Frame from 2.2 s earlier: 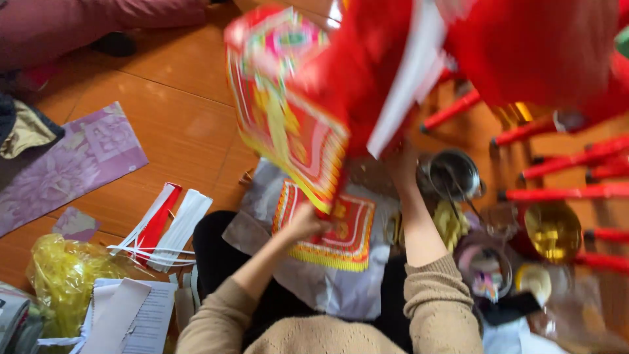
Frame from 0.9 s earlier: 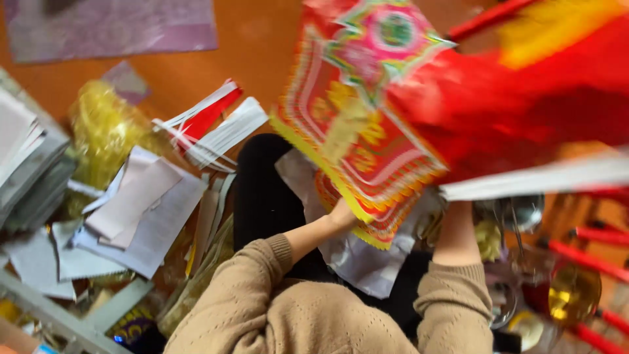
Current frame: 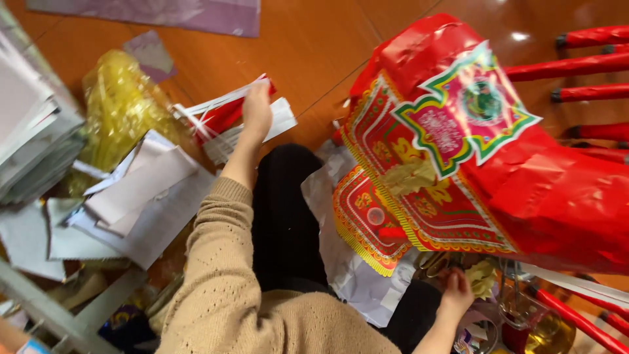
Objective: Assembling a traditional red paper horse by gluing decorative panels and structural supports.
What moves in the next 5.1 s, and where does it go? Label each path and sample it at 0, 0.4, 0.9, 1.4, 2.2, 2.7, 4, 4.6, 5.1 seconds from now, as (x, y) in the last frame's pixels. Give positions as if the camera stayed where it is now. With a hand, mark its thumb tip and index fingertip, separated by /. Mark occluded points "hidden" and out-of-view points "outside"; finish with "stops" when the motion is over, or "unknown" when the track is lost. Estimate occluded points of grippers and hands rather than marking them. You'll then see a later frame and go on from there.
small pale paper patch: hidden hidden hidden hidden hidden hidden (204, 72) (388, 223) (432, 255)
thin dark glue stick: hidden hidden hidden (535, 267) hidden hidden (477, 334) (405, 280) (452, 314)
left hand: (265, 95)/(271, 94) (268, 88)/(263, 75) (256, 78)/(253, 79) (243, 83)/(251, 77) (264, 89)/(265, 86) (270, 77)/(262, 68) (196, 57)/(206, 56) (386, 218)/(406, 211) (430, 256)/(447, 240)
right hand: (455, 273)/(454, 267) (436, 282)/(435, 279) (430, 281)/(433, 277) (501, 276)/(515, 275) (485, 298)/(486, 292) (468, 296)/(461, 304) (475, 336)/(480, 332) (402, 296)/(405, 284) (427, 318)/(430, 306)

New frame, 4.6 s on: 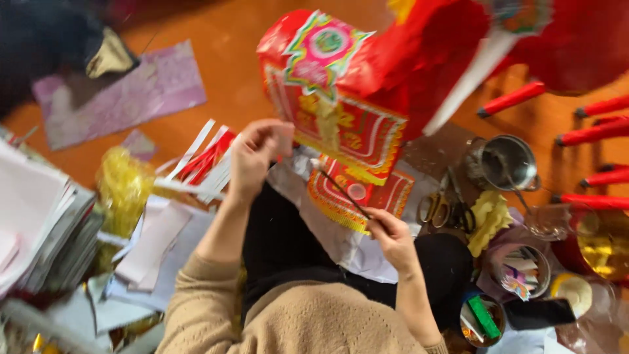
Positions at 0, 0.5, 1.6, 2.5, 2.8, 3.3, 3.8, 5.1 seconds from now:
red paper horse: (369, 79) (369, 79) (369, 79) (361, 92) (367, 100) (425, 113) (452, 108) (470, 101)
small pale paper patch: (282, 140) (353, 164) (377, 176) (248, 140) (229, 143) (258, 123) (386, 199) (444, 227)
thin dark glue stick: (346, 196) (371, 196) (442, 226) (510, 180) stops
left hand: (280, 138)/(286, 124) (352, 167)/(356, 147) (373, 179)/(381, 162) (243, 138)/(239, 125) (222, 144)/(219, 132) (259, 124)/(257, 109) (367, 103)/(374, 87) (421, 127)/(438, 93)
right hand: (368, 223)/(364, 211) (392, 227)/(386, 214) (435, 235)/(437, 228) (309, 171)/(311, 155) (281, 128)/(286, 135) (315, 167)/(316, 166) (353, 184)/(352, 180) (395, 219)/(392, 212)

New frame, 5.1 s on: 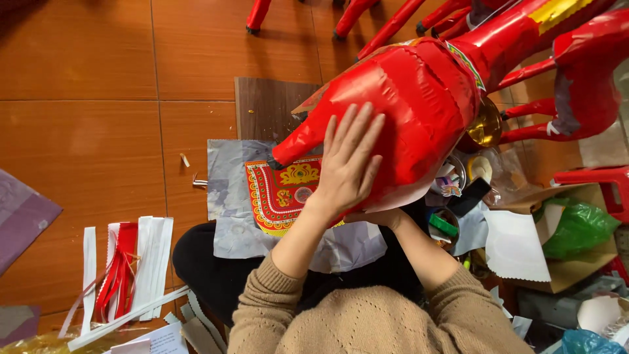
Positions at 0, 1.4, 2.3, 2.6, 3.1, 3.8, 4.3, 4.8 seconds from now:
red paper horse: (413, 113) (376, 118) (314, 89) (371, 86) (384, 67) (351, 40) (356, 4) (352, 71)
small pale paper patch: (403, 198) (298, 214) hidden hidden hidden hidden hidden hidden
left hand: (381, 157)/(383, 119) (291, 227)/(275, 189) (232, 183)/(208, 165) (315, 196)/(307, 174) (294, 187)/(294, 167) (282, 147)/(274, 130) (284, 153)/(267, 127) (404, 85)/(365, 45)
right hand: (362, 214)/(354, 208) (306, 206)/(293, 208) (352, 192)/(352, 172) (326, 183)/(333, 168) (381, 165)/(398, 151) (355, 135)/(364, 122) (359, 143)/(379, 119) (394, 186)/(391, 185)

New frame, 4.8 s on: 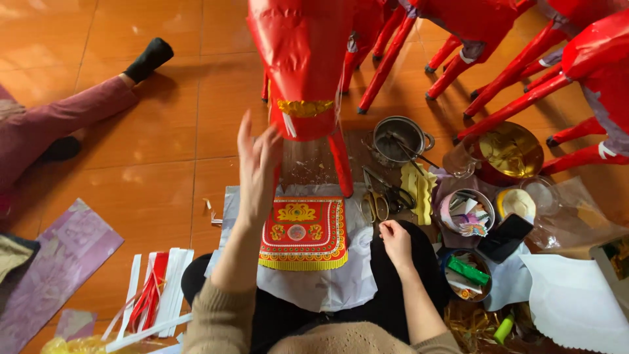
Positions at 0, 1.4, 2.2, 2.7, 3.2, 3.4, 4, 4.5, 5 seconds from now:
scalloped decorative panel with white back: (576, 300) (576, 300) (584, 301) (582, 301) (583, 301) (583, 299) (566, 283) (338, 239) (304, 238)
left hand: (265, 136)/(247, 111) (268, 218)/(270, 215) (267, 223)/(271, 220) (271, 227)/(274, 222) (275, 226)/(277, 221) (278, 225)/(282, 221) (278, 228)/(277, 223) (297, 245)/(289, 228) (271, 242)/(266, 233)
right hand: (382, 226)/(380, 226) (536, 298)/(541, 296) (530, 297)/(546, 301) (539, 304)/(537, 306) (550, 314)/(545, 307) (536, 300)/(543, 304) (546, 287)/(546, 296) (284, 261)/(285, 258) (402, 159)/(401, 159)

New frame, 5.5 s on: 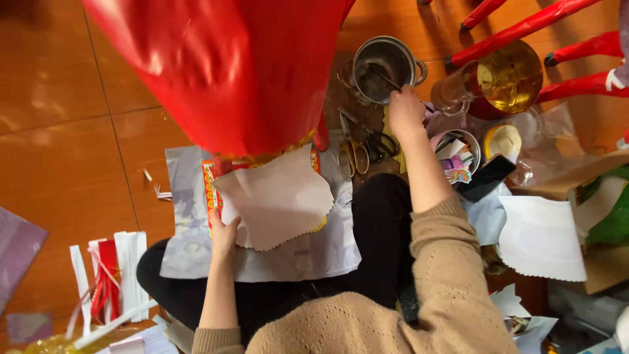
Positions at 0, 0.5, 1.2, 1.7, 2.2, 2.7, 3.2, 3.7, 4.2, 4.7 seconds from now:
thin dark glue stick: (389, 82) (362, 118) (326, 166) (269, 184) (227, 194) (237, 228) (239, 197) (303, 172) (343, 185) (341, 192)
left hand: (241, 215)/(215, 203) (288, 223)/(280, 192) (284, 229)/(280, 200) (283, 230)/(279, 202) (283, 229)/(279, 206) (285, 229)/(280, 205) (284, 230)/(280, 204) (282, 229)/(279, 202) stops
right hand: (398, 102)/(396, 101) (389, 186)/(381, 176) (347, 187)/(341, 178) (297, 199)/(289, 193) (257, 207)/(249, 201) (272, 227)/(261, 230) (277, 207)/(262, 201) (331, 191)/(318, 183) (361, 194)/(352, 191) (358, 197)/(356, 200)

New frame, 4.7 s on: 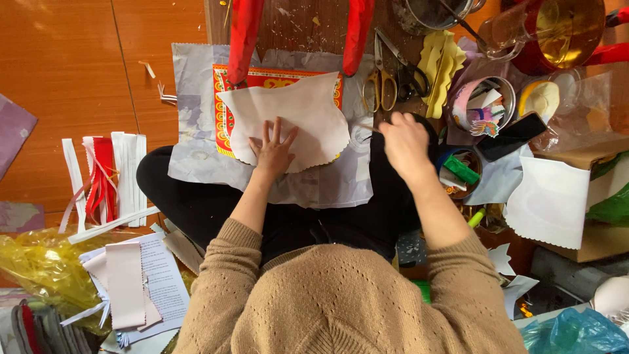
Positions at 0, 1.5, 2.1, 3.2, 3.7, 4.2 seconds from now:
scalloped decorative panel with white back: (286, 122) (305, 124) (319, 143) (311, 59) (314, 7) (325, 9)
left hand: (293, 158)/(296, 131) (273, 140)/(265, 116) (274, 119)/(272, 110) outside outside outside
right hand: (387, 134)/(384, 137) (296, 128)/(296, 124) (303, 111)/(303, 108) outside outside outside

